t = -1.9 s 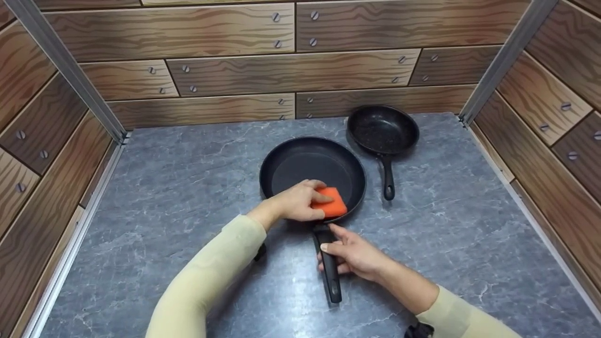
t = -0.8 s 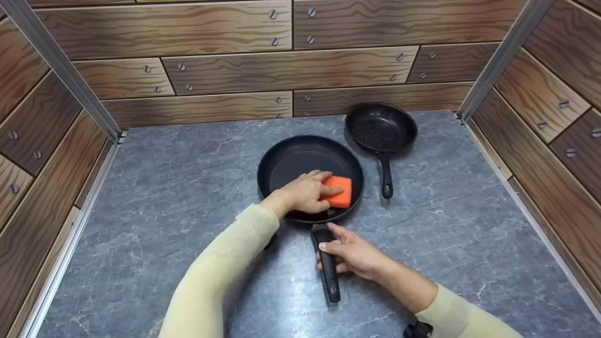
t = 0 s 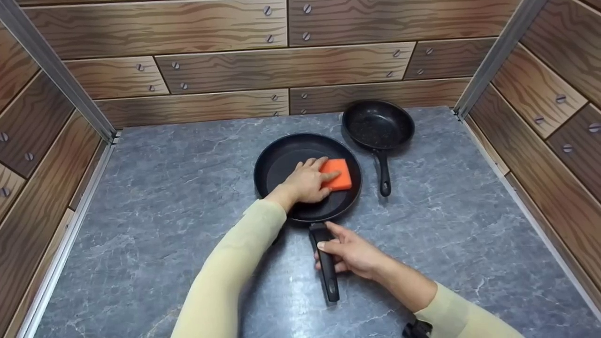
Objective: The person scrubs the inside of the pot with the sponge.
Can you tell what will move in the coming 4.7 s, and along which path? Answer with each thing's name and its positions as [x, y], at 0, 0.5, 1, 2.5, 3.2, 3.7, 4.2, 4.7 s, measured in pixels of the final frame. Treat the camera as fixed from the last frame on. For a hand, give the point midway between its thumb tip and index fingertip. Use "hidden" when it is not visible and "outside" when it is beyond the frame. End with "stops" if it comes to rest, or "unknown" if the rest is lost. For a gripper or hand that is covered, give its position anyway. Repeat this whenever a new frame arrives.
orange sponge: [335, 175] [327, 163] [318, 158] [291, 162] [288, 169] [288, 176] [290, 186] [293, 191]
left hand: [343, 185] [337, 175] [328, 171] [303, 174] [299, 182] [297, 191] [298, 200] [302, 204]

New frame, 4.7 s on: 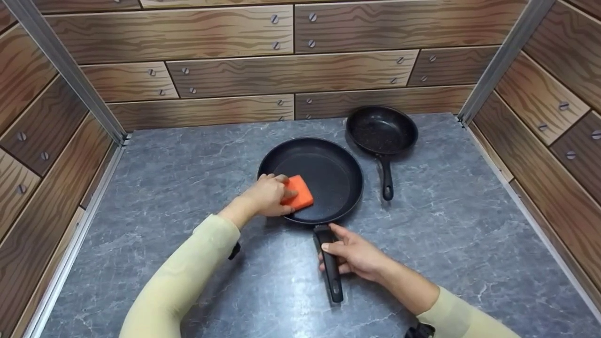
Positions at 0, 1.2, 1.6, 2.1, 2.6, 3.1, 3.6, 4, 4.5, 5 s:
orange sponge: [297, 193] [314, 203] [323, 202] [334, 192] [324, 177] [306, 171] [298, 174] [297, 177] [288, 172] [251, 179]
left hand: [305, 206] [322, 214] [331, 212] [343, 203] [334, 189] [318, 182] [309, 185] [307, 188] [299, 183] [263, 189]

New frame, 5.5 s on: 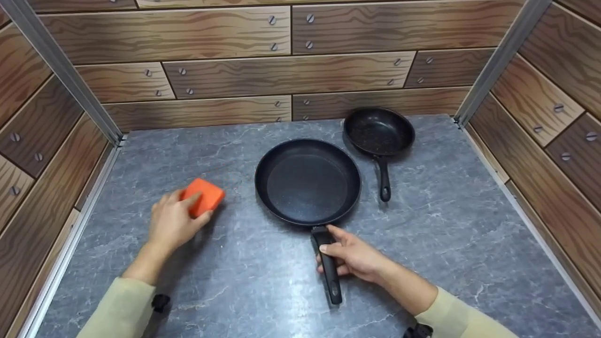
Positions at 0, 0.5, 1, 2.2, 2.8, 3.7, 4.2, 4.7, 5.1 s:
orange sponge: [202, 198] [190, 213] [188, 213] stops
large black frying pan: [307, 182] [308, 182] [307, 182] [308, 182] [305, 182] [263, 164] [244, 158] [237, 155] [231, 152]
left hand: [218, 205] [204, 217] [207, 218] [295, 225] [291, 224] [244, 203] [225, 195] [217, 190] [212, 188]
right hand: [332, 238] [332, 238] [333, 238] [357, 219] [356, 219] [313, 200] [294, 190] [285, 186] [280, 183]

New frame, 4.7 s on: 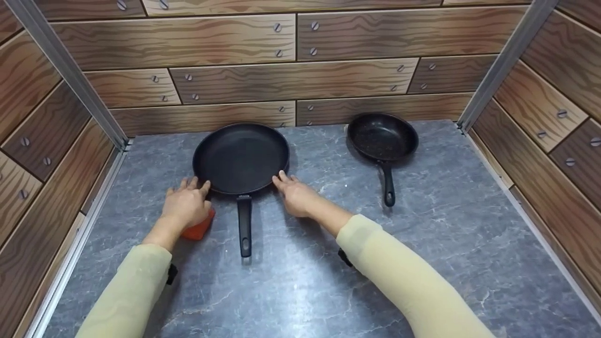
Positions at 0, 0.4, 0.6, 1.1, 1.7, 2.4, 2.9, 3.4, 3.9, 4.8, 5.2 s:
left hand: [221, 195] [216, 193] [216, 193] [237, 177] [328, 158] [369, 165] [374, 169] unknown
right hand: [290, 191] [284, 188] [284, 188] [315, 178] [394, 158] [413, 165] [408, 168] [407, 169] [407, 171] stops

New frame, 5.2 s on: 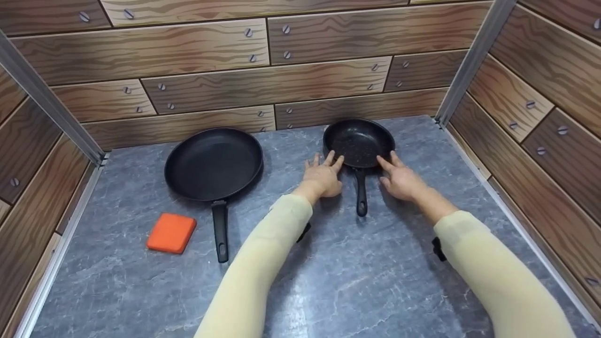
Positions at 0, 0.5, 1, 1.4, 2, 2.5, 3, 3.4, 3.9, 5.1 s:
small black speckled frying pan: [359, 145] [357, 146] [351, 149] [347, 152] [339, 159] [323, 170] [308, 180] [300, 187] [293, 191] [296, 199]
left hand: [350, 175] [348, 176] [343, 181] [341, 184] [333, 193] [318, 207] [302, 220] [294, 228] [290, 233] [294, 244]
right hand: [386, 172] [387, 174] [383, 178] [381, 180] [374, 188] [362, 198] [349, 209] [341, 216] [334, 220] [338, 230]

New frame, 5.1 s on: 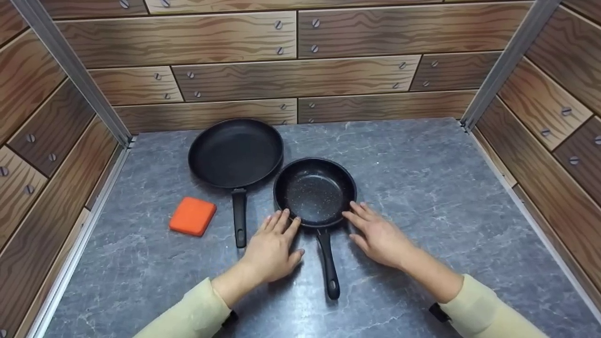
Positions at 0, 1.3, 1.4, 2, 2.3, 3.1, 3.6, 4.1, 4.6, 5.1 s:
orange sponge: [193, 216] [193, 216] [193, 216] [194, 215] [195, 215] [196, 214] [196, 193] [250, 181] [293, 191] [305, 209]
left hand: [310, 236] [222, 191] [213, 193] [204, 211] [209, 214] [208, 216] [208, 199] [259, 189] [303, 200] [313, 216]
right hand: [354, 226] [348, 238] [345, 240] [338, 245] stops

